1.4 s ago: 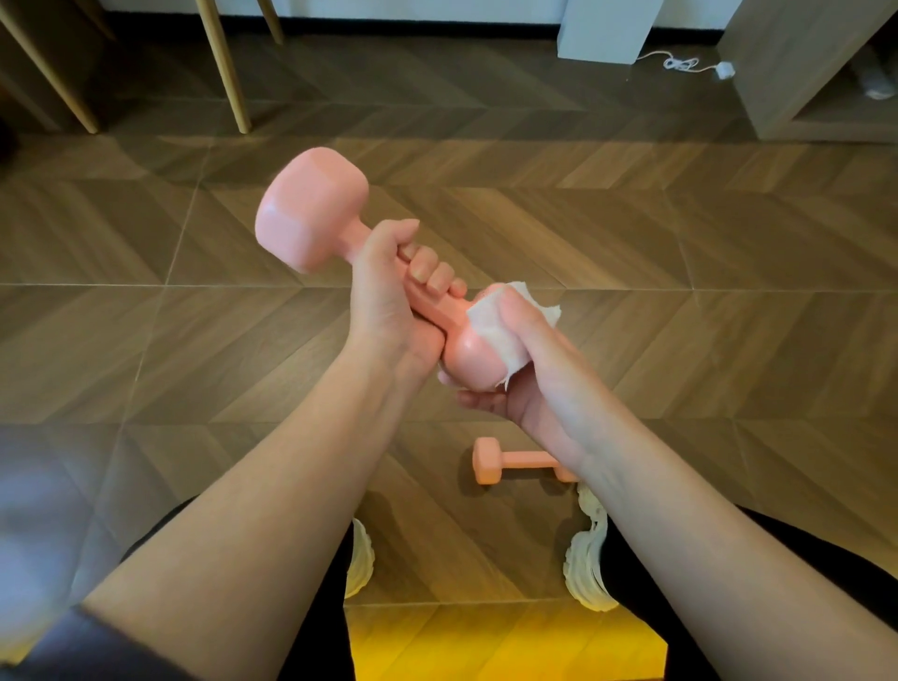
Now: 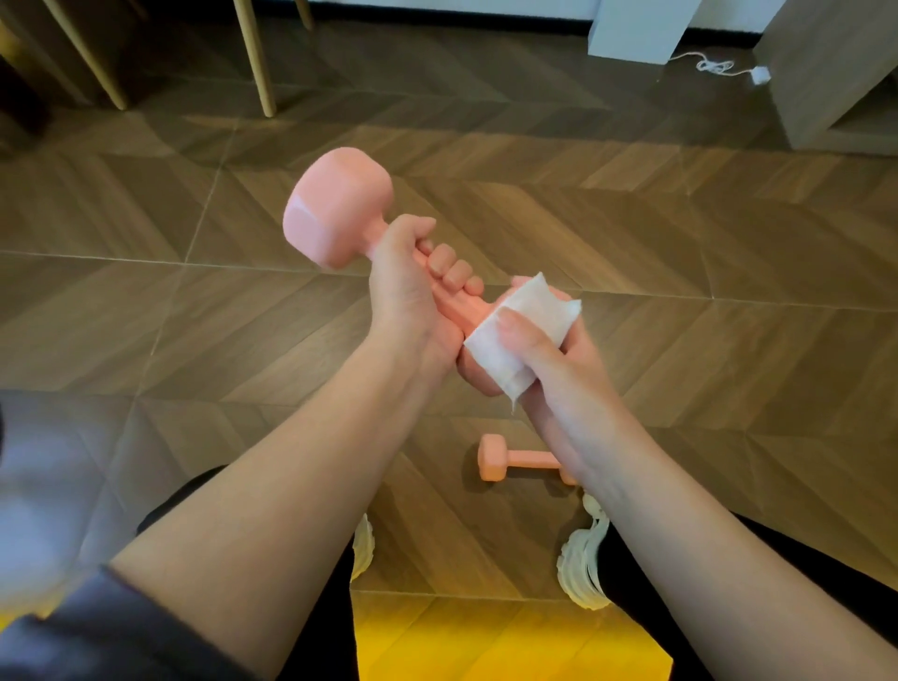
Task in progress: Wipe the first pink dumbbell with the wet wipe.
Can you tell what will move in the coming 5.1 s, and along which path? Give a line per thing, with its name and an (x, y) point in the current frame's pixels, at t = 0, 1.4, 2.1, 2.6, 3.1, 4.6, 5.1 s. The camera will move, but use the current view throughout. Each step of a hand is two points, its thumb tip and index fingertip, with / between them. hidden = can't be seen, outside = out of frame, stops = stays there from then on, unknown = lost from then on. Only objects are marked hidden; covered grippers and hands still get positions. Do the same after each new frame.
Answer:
left hand: (437, 229)/(418, 254) (433, 228)/(411, 255) (445, 215)/(429, 243) (414, 227)/(397, 254) (421, 226)/(404, 253) (423, 216)/(412, 250) (427, 211)/(415, 243)
right hand: (493, 321)/(501, 290) (492, 334)/(494, 304) (497, 326)/(482, 312) (480, 341)/(484, 297) (460, 345)/(490, 292) (508, 300)/(486, 295) (500, 308)/(487, 291)

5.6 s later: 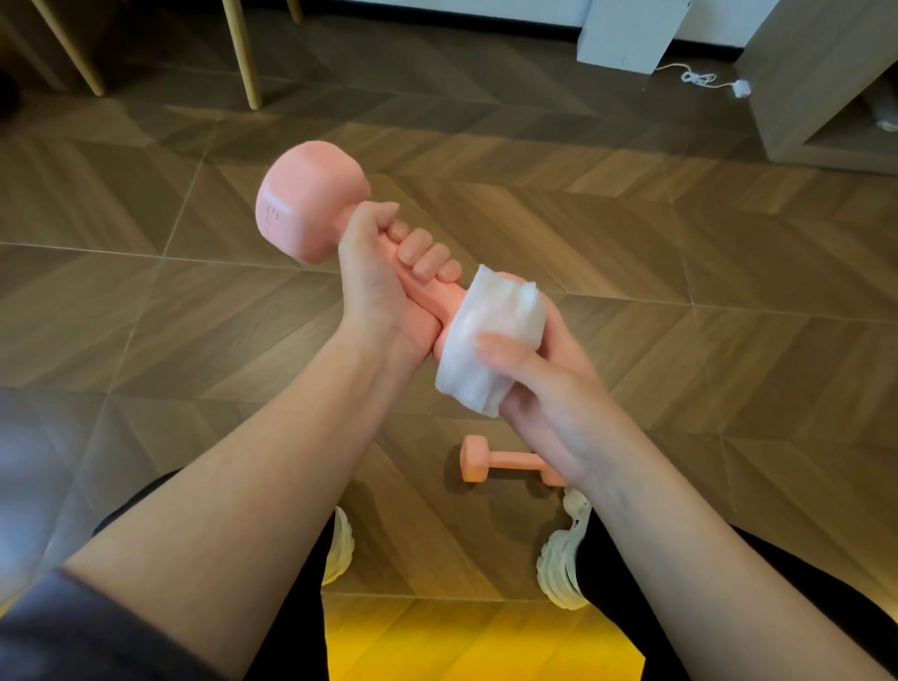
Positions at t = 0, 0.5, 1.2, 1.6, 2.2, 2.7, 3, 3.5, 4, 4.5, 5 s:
white wet wipe: (490, 338) (509, 323) (481, 339) (493, 338) (497, 326) (493, 323) (492, 328) (496, 323) (499, 317) (499, 316) (496, 336)
left hand: (406, 214)/(393, 244) (403, 206)/(396, 244) (399, 222)/(386, 250) (403, 226)/(387, 251) (418, 230)/(402, 253) (417, 215)/(402, 243) (424, 220)/(405, 250) (425, 224)/(407, 246) (423, 224)/(404, 245) (419, 222)/(400, 245) (417, 211)/(402, 244)
right hand: (471, 345)/(478, 288) (500, 304)/(460, 304) (458, 342)/(473, 282) (470, 340)/(478, 281) (481, 310)/(481, 289) (482, 309)/(450, 311) (473, 315)/(483, 290) (475, 306)/(482, 286) (485, 298)/(483, 286) (494, 300)/(483, 288) (476, 329)/(486, 286)

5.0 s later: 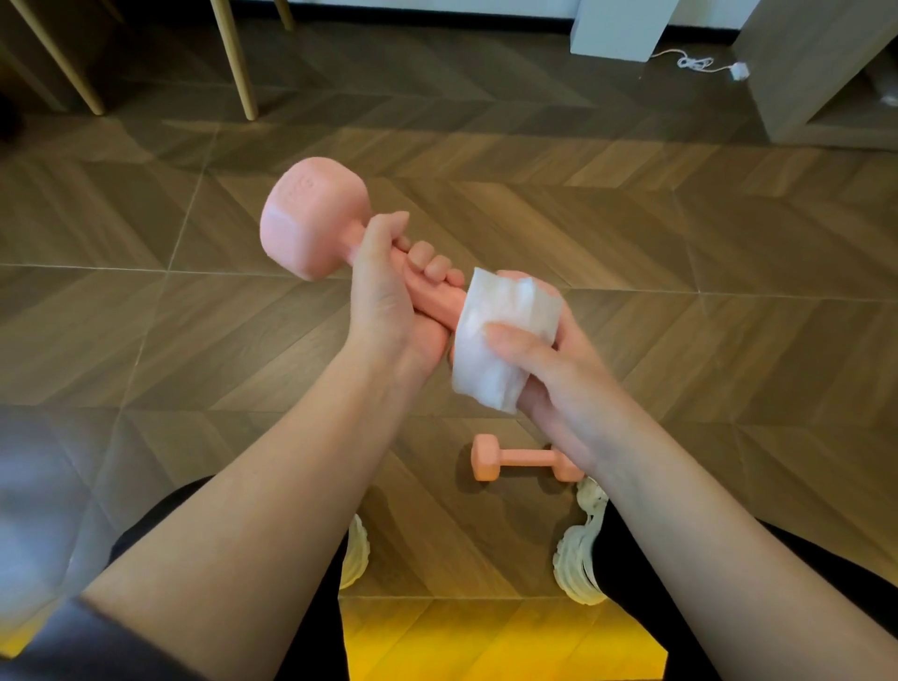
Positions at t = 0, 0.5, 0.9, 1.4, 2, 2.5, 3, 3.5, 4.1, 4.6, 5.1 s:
white wet wipe: (501, 337) (486, 339) (491, 338) (489, 342) (496, 329) (501, 324) (513, 322) (495, 325) (503, 325) (505, 328) (507, 346)
left hand: (416, 215)/(403, 249) (405, 226)/(388, 252) (406, 229)/(387, 255) (410, 232)/(391, 258) (401, 200)/(393, 235) (402, 216)/(385, 248) (408, 226)/(398, 255) (407, 223)/(391, 254) (421, 222)/(402, 251) (422, 224)/(403, 252) (429, 216)/(414, 251)
right hand: (481, 331)/(489, 287) (465, 335)/(477, 284) (470, 340)/(481, 285) (467, 336)/(479, 289) (477, 337)/(464, 295) (494, 309)/(480, 284) (503, 299)/(475, 300) (485, 311)/(492, 283) (497, 299)/(478, 298) (493, 300)/(475, 302) (488, 336)/(480, 304)

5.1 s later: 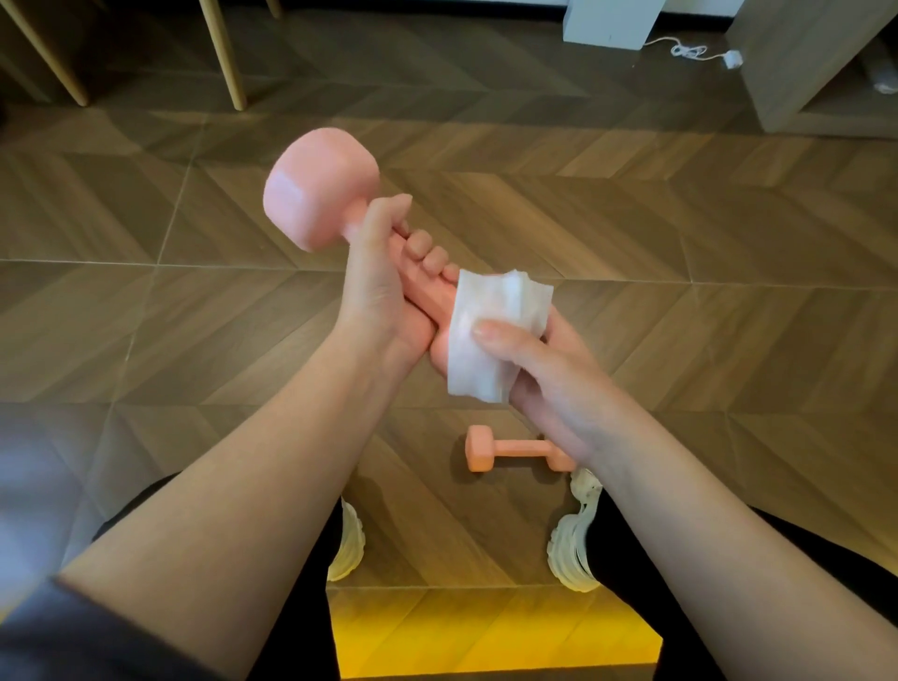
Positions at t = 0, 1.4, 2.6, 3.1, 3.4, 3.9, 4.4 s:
pink dumbbell: (406, 268) (388, 252) (444, 294) (436, 292) (438, 299) (450, 289) (461, 303)
white wet wipe: (495, 333) (503, 323) (492, 369) (491, 367) (487, 371) (490, 371) (485, 386)
left hand: (416, 202)/(400, 238) (406, 194)/(385, 222) (491, 259)/(460, 285) (479, 244)/(457, 275) (484, 254)/(451, 278) (436, 167)/(486, 239) (433, 182)/(506, 276)
right hand: (475, 322)/(468, 292) (499, 302)/(463, 296) (474, 342)/(449, 359) (470, 352)/(444, 364) (464, 349)/(445, 360) (468, 360)/(448, 362) (452, 358)/(429, 369)

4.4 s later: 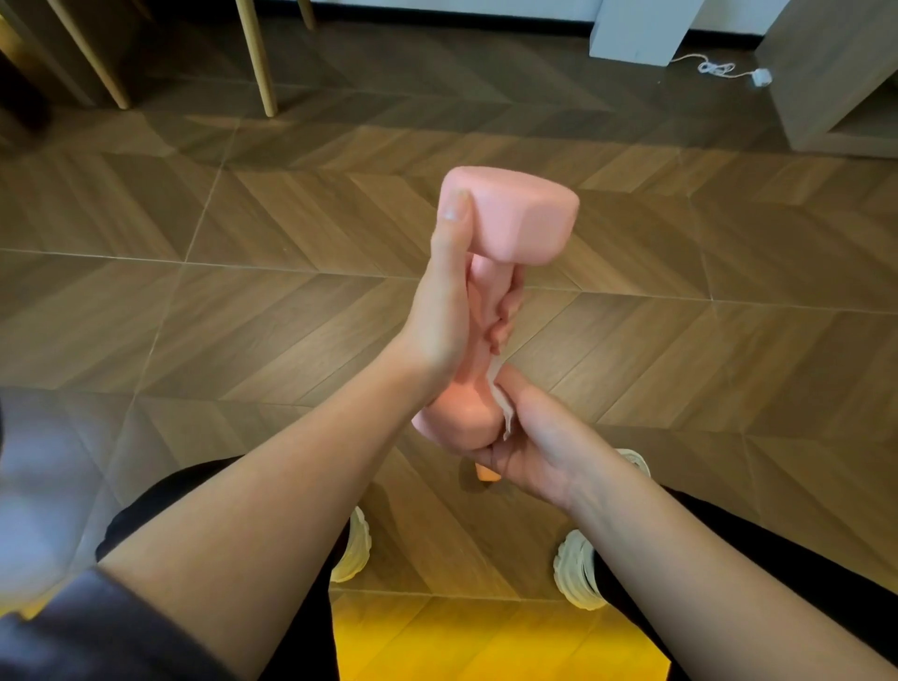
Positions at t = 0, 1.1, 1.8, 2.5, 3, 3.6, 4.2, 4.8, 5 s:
pink dumbbell: (483, 313) (500, 304) (487, 305) (495, 316) (492, 327) (498, 307) (503, 334) (479, 335) (469, 335)
white wet wipe: (501, 396) (518, 381) (516, 384) (522, 393) (509, 408) (524, 393) (512, 406) (527, 356) (510, 359)
left hand: (461, 195)/(529, 289) (479, 190)/(540, 265) (432, 178)/(534, 259) (452, 181)/(552, 251) (445, 189)/(542, 288) (461, 182)/(545, 277) (469, 190)/(562, 274) (436, 198)/(516, 274) (423, 203)/(508, 271)
right hand: (469, 366)/(446, 376) (499, 356)/(492, 361) (493, 364)/(485, 365) (495, 366)/(489, 366) (472, 370)/(460, 384) (496, 361)/(486, 363) (484, 365)/(485, 377) (515, 348)/(520, 360) (492, 363)/(480, 383)

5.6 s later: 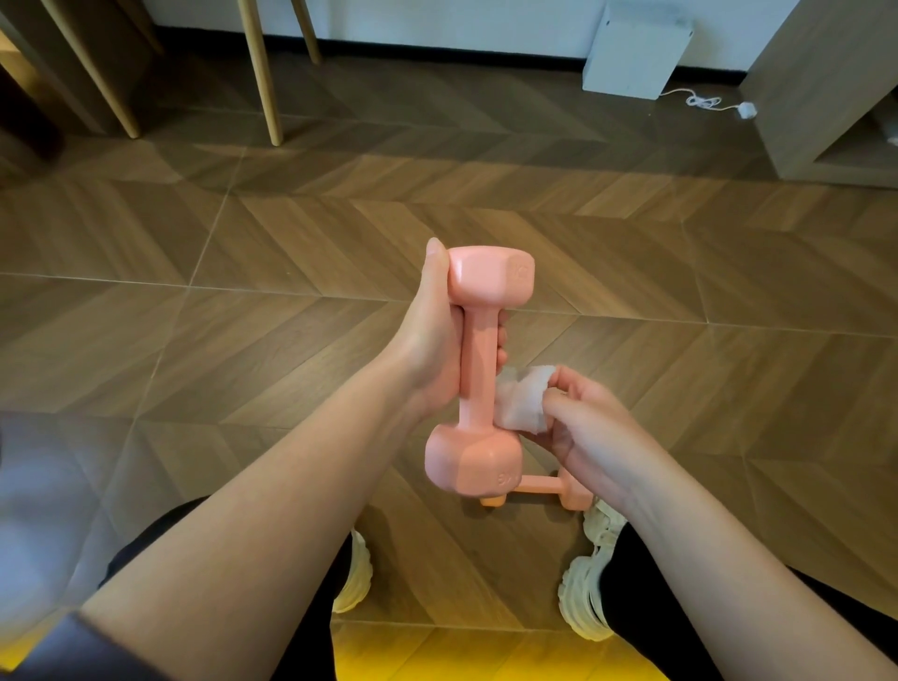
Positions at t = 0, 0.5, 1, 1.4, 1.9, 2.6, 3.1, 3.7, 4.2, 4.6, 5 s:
pink dumbbell: (480, 368) (494, 374) (550, 320) (629, 278) (593, 286) (621, 299) (628, 321) (650, 331) (664, 329) (658, 324) (685, 327)
white wet wipe: (523, 399) (491, 403) (534, 346) (592, 307) (585, 314) (589, 320) (646, 314) (671, 318) (670, 330) (676, 317) (699, 329)
left hand: (438, 240)/(517, 299) (459, 246)/(539, 300) (496, 287)/(530, 358) (555, 304)/(574, 329) (526, 311)/(560, 347) (550, 315)/(543, 333) (567, 337)/(534, 313) (575, 337)/(557, 331) (599, 337)/(560, 320) (581, 349)/(559, 319) (590, 348)/(569, 297)
right hand: (513, 403)/(511, 391) (479, 405)/(468, 414) (525, 359)/(508, 356) (566, 312)/(566, 309) (581, 331)/(554, 306) (545, 306)/(525, 320) (658, 266)/(643, 261) (679, 249)/(666, 243) (677, 257)/(650, 271) (695, 236)/(684, 249) (735, 249)/(726, 262)

